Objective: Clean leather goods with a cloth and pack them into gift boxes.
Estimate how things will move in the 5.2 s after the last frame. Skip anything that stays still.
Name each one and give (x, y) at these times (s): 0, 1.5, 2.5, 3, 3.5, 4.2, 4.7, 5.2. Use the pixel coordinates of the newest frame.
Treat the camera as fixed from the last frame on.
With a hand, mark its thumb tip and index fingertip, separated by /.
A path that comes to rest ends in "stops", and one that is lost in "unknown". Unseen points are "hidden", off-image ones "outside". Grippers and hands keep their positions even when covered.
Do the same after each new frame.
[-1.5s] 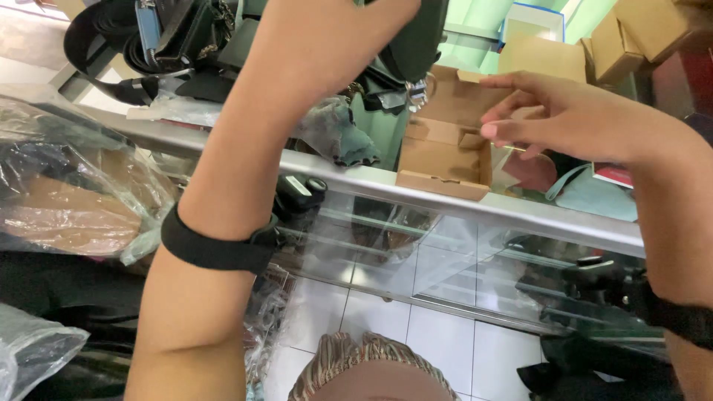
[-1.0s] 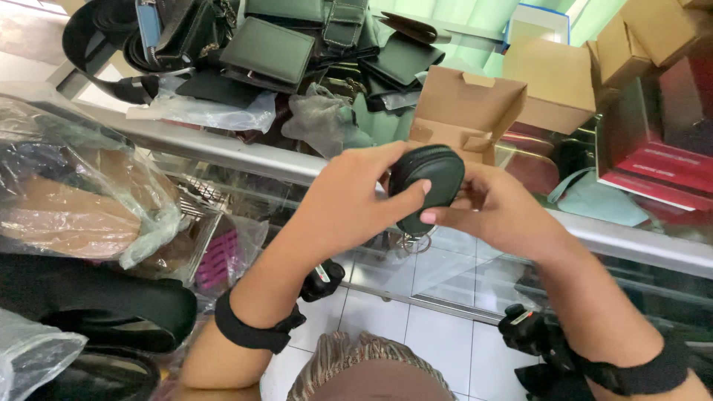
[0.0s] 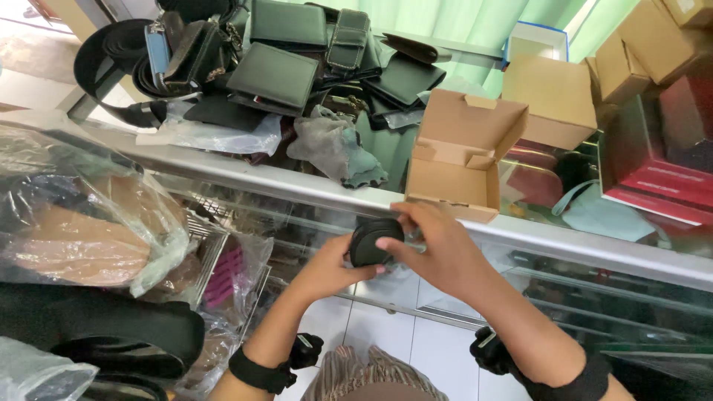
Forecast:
black oval leather key pouch: (375, 242) (383, 247) (366, 225) (368, 200) (352, 212) (358, 226) (368, 250) (357, 204)
grey cleaning cloth: (334, 148) (431, 169) (425, 247) (417, 296) (423, 245) (380, 224) (377, 221) (378, 246)
left hand: (381, 273)/(380, 243) (369, 243)/(383, 229) (357, 237)/(357, 209) (354, 211)/(359, 204) (350, 227)/(340, 204) (351, 232)/(360, 203) (351, 231)/(362, 206) (336, 213)/(340, 177)
right hand: (383, 250)/(390, 217) (460, 156)/(466, 115) (454, 235)/(438, 184) (431, 271)/(383, 242) (441, 242)/(437, 193) (374, 261)/(361, 211) (384, 246)/(367, 199) (386, 276)/(365, 235)

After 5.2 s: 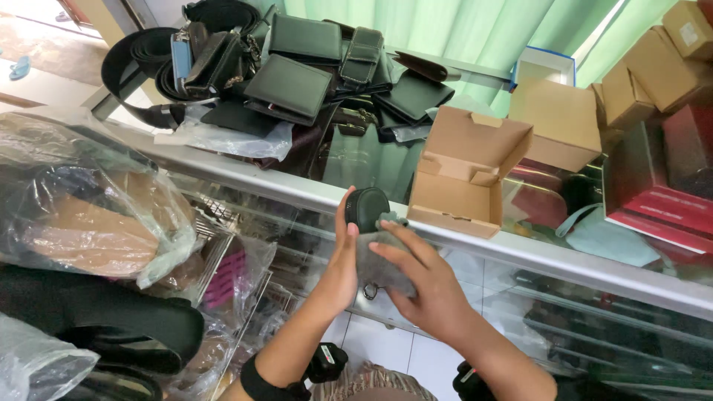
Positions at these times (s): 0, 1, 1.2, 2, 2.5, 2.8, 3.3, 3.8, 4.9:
black oval leather key pouch: (367, 217) (396, 245) (401, 249) (402, 222) (390, 225) (393, 234) (403, 252) (384, 227) (378, 242)
grey cleaning cloth: (385, 258) (418, 231) (424, 228) (425, 250) (433, 258) (436, 260) (451, 233) (410, 272) (407, 252)
left hand: (346, 225)/(352, 191) (380, 227)/(387, 192) (389, 234)/(394, 199) (393, 230)/(397, 190) (385, 239)/(379, 212) (386, 243)/(386, 222) (397, 254)/(397, 237) (374, 235)/(374, 219) (367, 255)/(383, 214)
right hand: (391, 290)/(373, 247) (416, 259)/(409, 213) (420, 249)/(419, 207) (421, 276)/(419, 237) (421, 275)/(432, 235) (421, 276)/(436, 240) (431, 247)/(450, 212) (407, 289)/(409, 254) (410, 280)/(408, 241)

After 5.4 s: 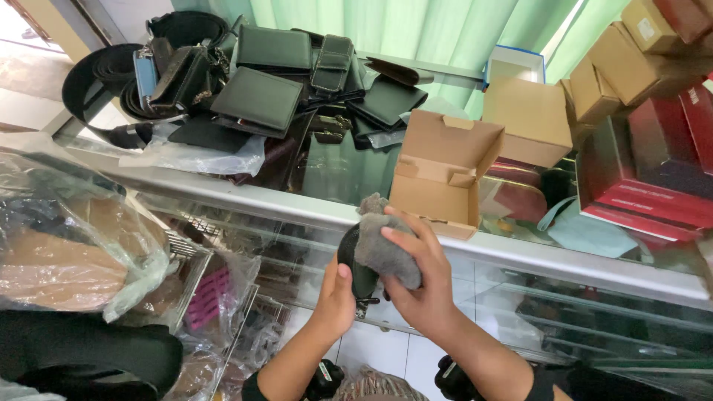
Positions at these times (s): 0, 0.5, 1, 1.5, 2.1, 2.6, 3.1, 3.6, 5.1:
black oval leather key pouch: (356, 258) (352, 229) (349, 239) (357, 249) (355, 218) (394, 246) (364, 219) (389, 240) (351, 244)
grey cleaning cloth: (385, 245) (377, 264) (392, 253) (402, 252) (389, 263) (456, 224) (398, 271) (437, 221) (383, 269)
left hand: (340, 266)/(361, 236) (329, 237)/(344, 213) (334, 240)/(340, 218) (345, 245)/(350, 221) (335, 213)/(344, 196) (376, 233)/(388, 211) (340, 208)/(342, 178) (420, 274)/(381, 199) (340, 252)/(343, 204)
right hand: (386, 270)/(387, 231) (377, 291)/(370, 257) (385, 272)/(392, 233) (396, 269)/(399, 232) (395, 283)/(390, 246) (435, 239)/(457, 201) (405, 290)/(400, 254) (427, 233)/(445, 198) (388, 291)/(378, 256)

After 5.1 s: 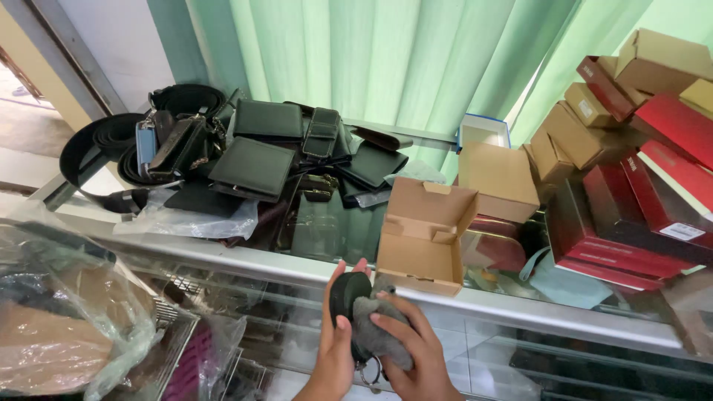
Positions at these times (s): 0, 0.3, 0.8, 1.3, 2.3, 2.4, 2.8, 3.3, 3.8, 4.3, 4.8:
black oval leather key pouch: (350, 305) (355, 303) (350, 300) (371, 337) (354, 333) (347, 310) (360, 304) (355, 291) (366, 320) (342, 300) (358, 318)
grey cleaning cloth: (381, 330) (385, 332) (380, 330) (397, 313) (380, 327) (375, 343) (398, 327) (385, 341) (405, 314) (370, 344) (389, 299)
left hand: (339, 315)/(341, 264) (346, 311)/(348, 262) (337, 309)/(342, 260) (361, 336)/(365, 287) (337, 328)/(352, 295) (325, 319)/(342, 288) (335, 301)/(348, 281) (342, 284)/(339, 264) (374, 325)/(365, 278) (325, 309)/(343, 260) (334, 299)/(357, 284)
right hand: (386, 353)/(376, 317) (389, 354)/(377, 318) (387, 355)/(375, 318) (395, 330)/(393, 299) (386, 344)/(378, 313) (383, 361)/(372, 334) (400, 348)/(395, 316) (390, 354)/(385, 325) (402, 327)/(405, 298) (380, 361)/(371, 328) (394, 315)/(386, 281)

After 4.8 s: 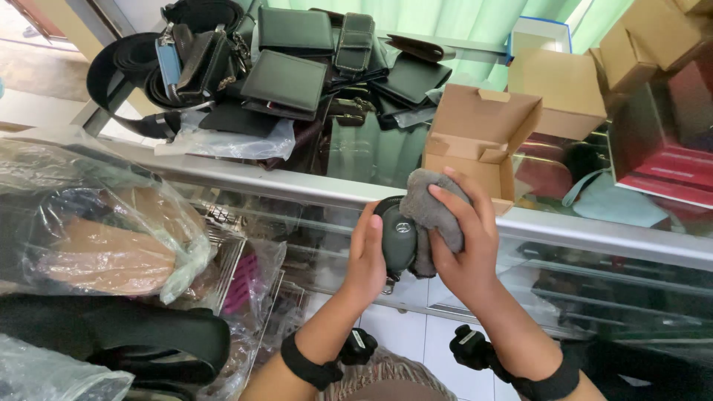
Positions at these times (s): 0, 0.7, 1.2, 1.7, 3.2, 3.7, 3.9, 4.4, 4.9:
black oval leather key pouch: (397, 235) (394, 233) (393, 237) (385, 248) (399, 266) (399, 238) (418, 247) (415, 222) (419, 243)
grey cleaning cloth: (432, 214) (433, 224) (419, 255) (416, 249) (422, 239) (434, 254) (447, 229) (426, 276) (441, 252)
left hand: (373, 217)/(394, 204) (379, 211)/(394, 203) (371, 209)/(390, 199) (381, 232)/(396, 189) (392, 242)/(392, 199) (397, 226)/(389, 192) (422, 239)/(414, 199) (391, 207)/(410, 183) (418, 217)/(425, 199)
right hand: (435, 231)/(431, 195) (438, 231)/(437, 198) (427, 267)/(419, 235) (425, 261)/(416, 227) (427, 258)/(421, 221) (436, 275)/(428, 247) (448, 248)/(446, 215) (442, 291)/(427, 263) (451, 276)/(441, 247)

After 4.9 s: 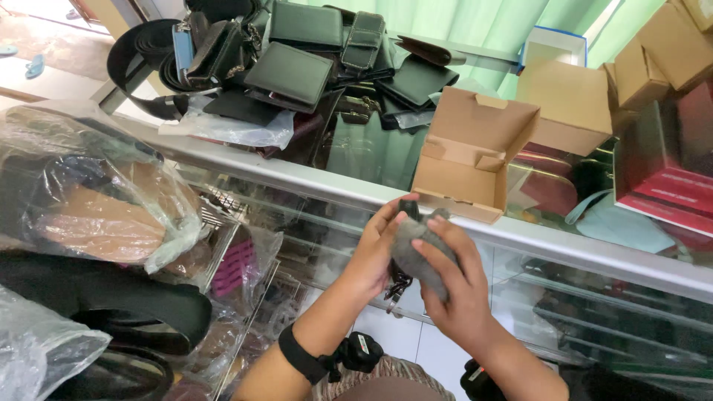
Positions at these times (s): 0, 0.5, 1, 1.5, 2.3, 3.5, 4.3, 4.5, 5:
black oval leather key pouch: (403, 239) (410, 237) (397, 213) (394, 222) (318, 222) (369, 226) (521, 124) (484, 128) (447, 170)
grey cleaning cloth: (421, 248) (437, 230) (411, 251) (427, 282) (370, 202) (349, 136) stops
left hand: (404, 213)/(414, 197) (407, 219)/(407, 184) (377, 199)/(389, 179) (360, 195)/(389, 173) (298, 198)/(307, 181) (363, 212)/(358, 186) (428, 218)/(438, 184) (425, 211)/(441, 188) (422, 205)/(432, 189)
right hand: (429, 273)/(418, 242) (443, 255)/(430, 217) (415, 286)/(393, 252) (434, 293)/(429, 278) (374, 173)/(395, 141) (393, 208)/(403, 191) (515, 148)/(517, 136) (481, 155)/(505, 131) (464, 191)/(467, 156)

